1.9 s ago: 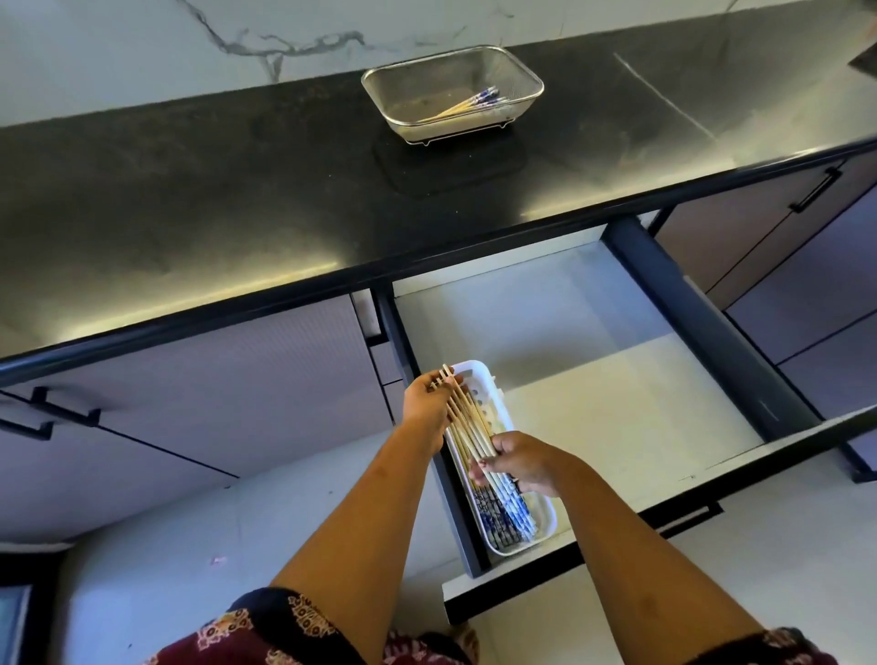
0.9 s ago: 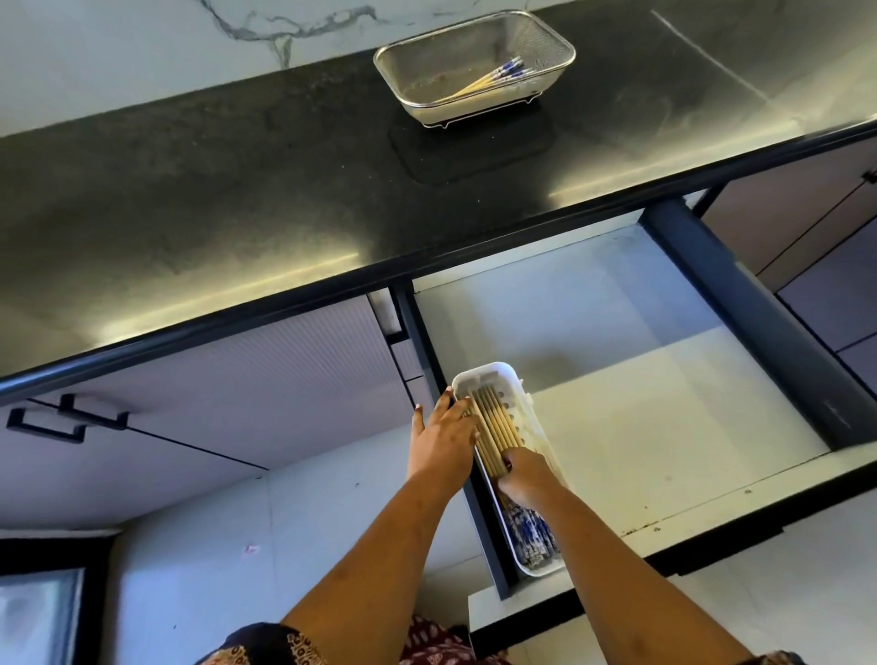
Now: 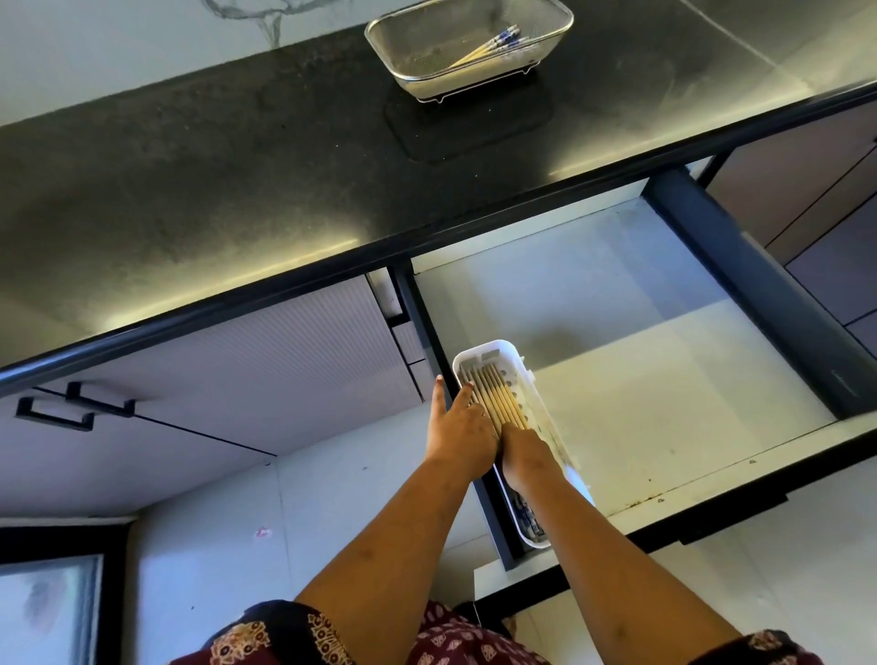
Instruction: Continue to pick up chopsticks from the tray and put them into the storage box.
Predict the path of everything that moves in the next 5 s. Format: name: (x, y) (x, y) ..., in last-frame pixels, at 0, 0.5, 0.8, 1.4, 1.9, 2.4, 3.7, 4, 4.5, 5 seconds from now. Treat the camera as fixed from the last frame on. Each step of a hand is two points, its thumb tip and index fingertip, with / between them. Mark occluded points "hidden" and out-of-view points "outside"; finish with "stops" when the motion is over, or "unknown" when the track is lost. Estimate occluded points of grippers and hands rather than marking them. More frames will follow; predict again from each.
bunch of wooden chopsticks with blue-patterned ends: hidden hidden hidden hidden hidden hidden (495, 62) (495, 62) (490, 66) (471, 70)
left hand: (494, 435)/(482, 423) (496, 437)/(486, 412) (494, 442)/(486, 420) (504, 451)/(498, 427) (497, 446)/(496, 417) (427, 341)/(428, 312) (350, 66)/(367, 62) (381, 23)/(377, 36) (428, 63)/(438, 55) (403, 60)/(425, 54)
right hand: (504, 444)/(501, 446) (510, 447)/(506, 446) (503, 446)/(499, 447) (520, 447)/(515, 441) (510, 448)/(509, 439) (434, 345)/(431, 341) (407, 42)/(408, 41) (457, 43)/(449, 42) (464, 58)/(465, 57) (448, 54)/(451, 50)

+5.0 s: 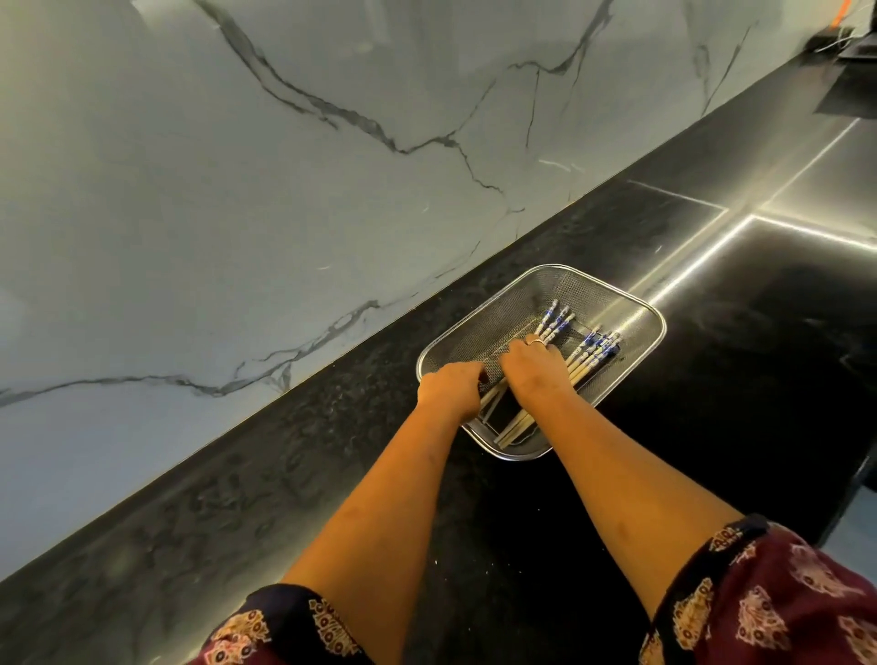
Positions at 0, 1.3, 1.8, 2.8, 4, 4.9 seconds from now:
bunch of wooden chopsticks with blue-patterned ends: (523, 357) (503, 396) (548, 551) outside outside outside
left hand: (468, 397)/(485, 376) (507, 434)/(529, 455) outside outside outside outside
right hand: (516, 372)/(511, 360) (487, 372)/(486, 373) (553, 506)/(578, 428) outside outside outside

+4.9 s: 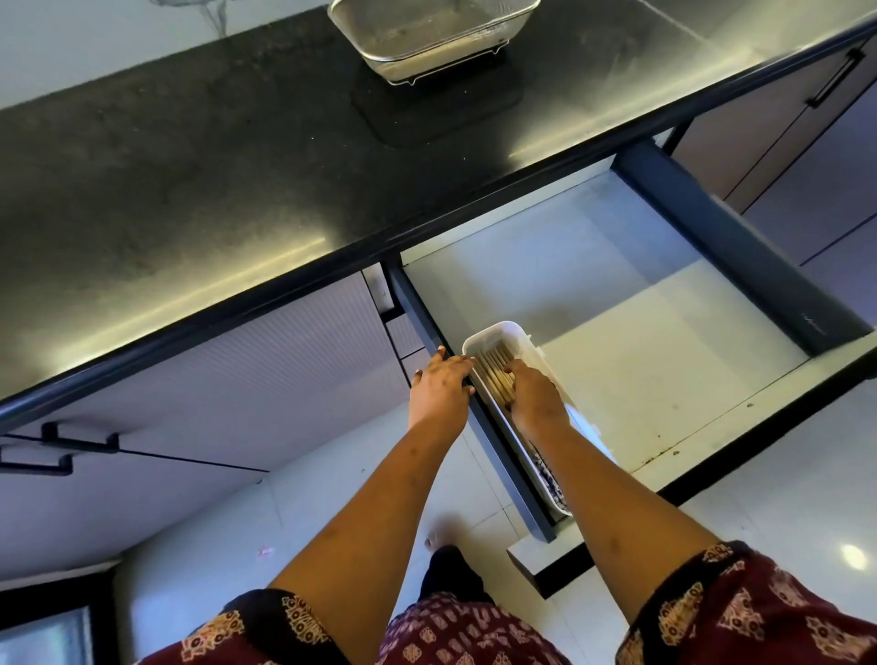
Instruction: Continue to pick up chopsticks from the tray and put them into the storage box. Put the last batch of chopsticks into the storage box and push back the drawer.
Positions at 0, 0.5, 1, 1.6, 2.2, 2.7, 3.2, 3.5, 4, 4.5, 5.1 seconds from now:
bunch of wooden chopsticks with blue-patterned ends: (449, 37) (449, 37) (449, 37) (449, 37) (449, 37) (449, 37) (438, 33) (422, 9) outside (414, 38) (486, 177)
left hand: (467, 384)/(467, 352) (482, 406)/(484, 375) (480, 412)/(484, 389) (430, 270)/(430, 247) (356, 42)/(372, 38) (365, 19)/(377, 19) (372, 31)/(393, 30) outside outside (412, 39)/(431, 53) (494, 171)/(512, 178)
right hand: (511, 377)/(503, 380) (531, 411)/(521, 421) (529, 406)/(514, 398) (471, 270)/(463, 256) (401, 34)/(396, 32) (410, 43)/(400, 39) (413, 50)/(412, 52) (399, 15)/(397, 29) outside outside (489, 103)/(475, 117)

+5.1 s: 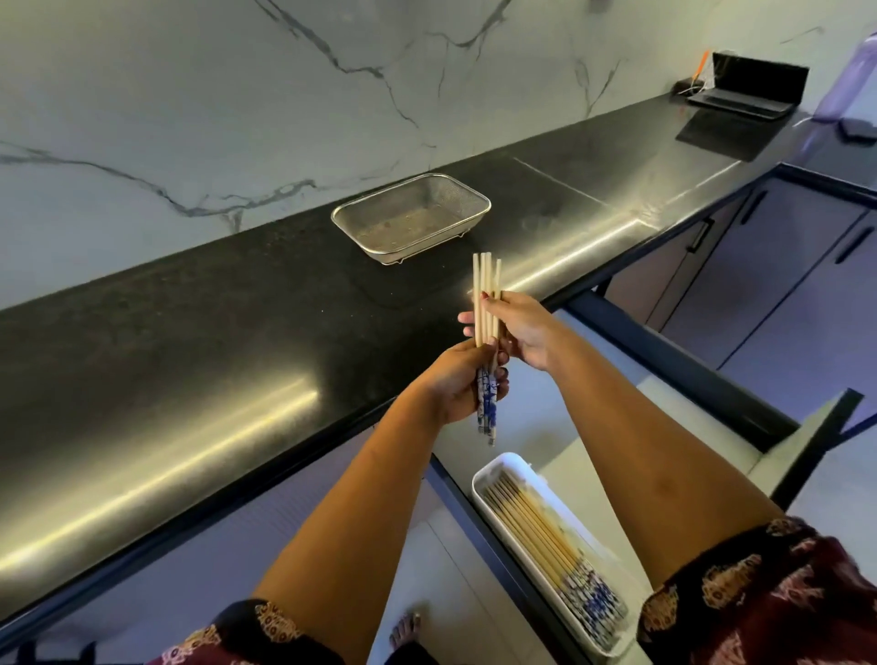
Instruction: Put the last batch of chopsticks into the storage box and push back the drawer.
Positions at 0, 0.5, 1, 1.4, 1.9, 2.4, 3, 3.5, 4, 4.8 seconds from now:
bunch of wooden chopsticks with blue-patterned ends: (486, 346) (442, 339) (460, 343) (466, 369) (552, 462) (561, 527) (547, 540) (553, 549) hidden hidden
left hand: (494, 341)/(509, 346) (451, 334)/(458, 331) (470, 344)/(478, 343) (480, 371)/(488, 367) (570, 470)/(556, 453) (511, 559)/(509, 533) (516, 559)/(518, 524) (522, 559)/(519, 524) (521, 529)/(507, 501) (639, 558)/(599, 531)
right hand: (482, 294)/(471, 301) (515, 367)/(480, 381) (537, 363)/(501, 366) (525, 367)/(501, 385) (544, 460)/(541, 470) (546, 527)/(549, 530) (558, 533)/(544, 527) (551, 529)/(542, 517) (550, 531)/(540, 524) (653, 545)/(630, 518)

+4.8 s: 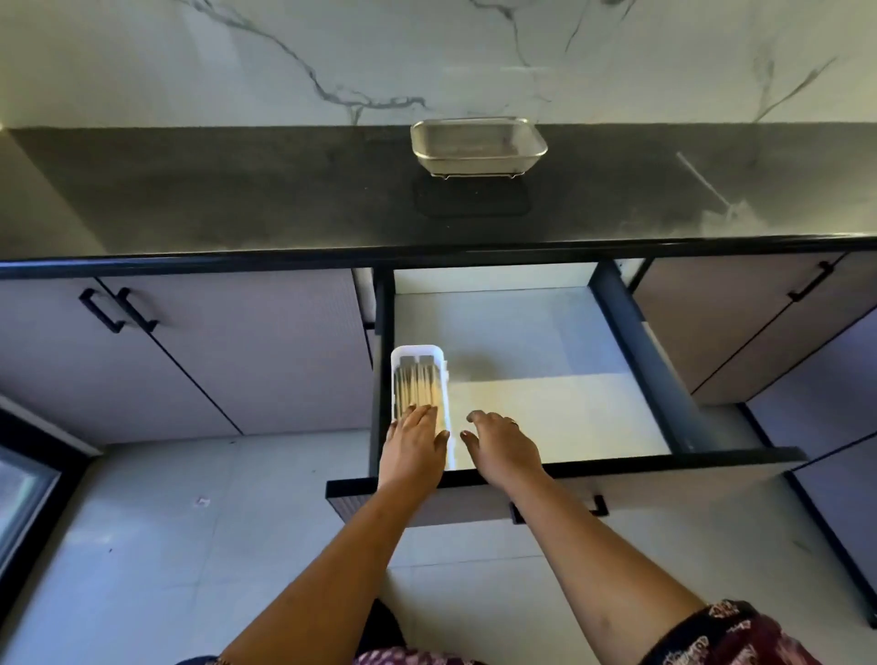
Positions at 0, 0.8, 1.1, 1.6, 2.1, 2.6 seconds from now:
kitchen drawer with black handle: (528, 398) (526, 371) (515, 341) (509, 326) (512, 318) (510, 309)
left hand: (441, 424)/(432, 399) (466, 445)/(451, 394) (458, 382)/(444, 338) (411, 347)/(390, 315) (355, 279)/(389, 309) (346, 245)/(381, 263)
right hand: (464, 429)/(470, 413) (525, 454)/(543, 393) (519, 394)/(526, 340) (478, 381)/(493, 347) (477, 355)/(486, 323) (475, 335)/(481, 301)

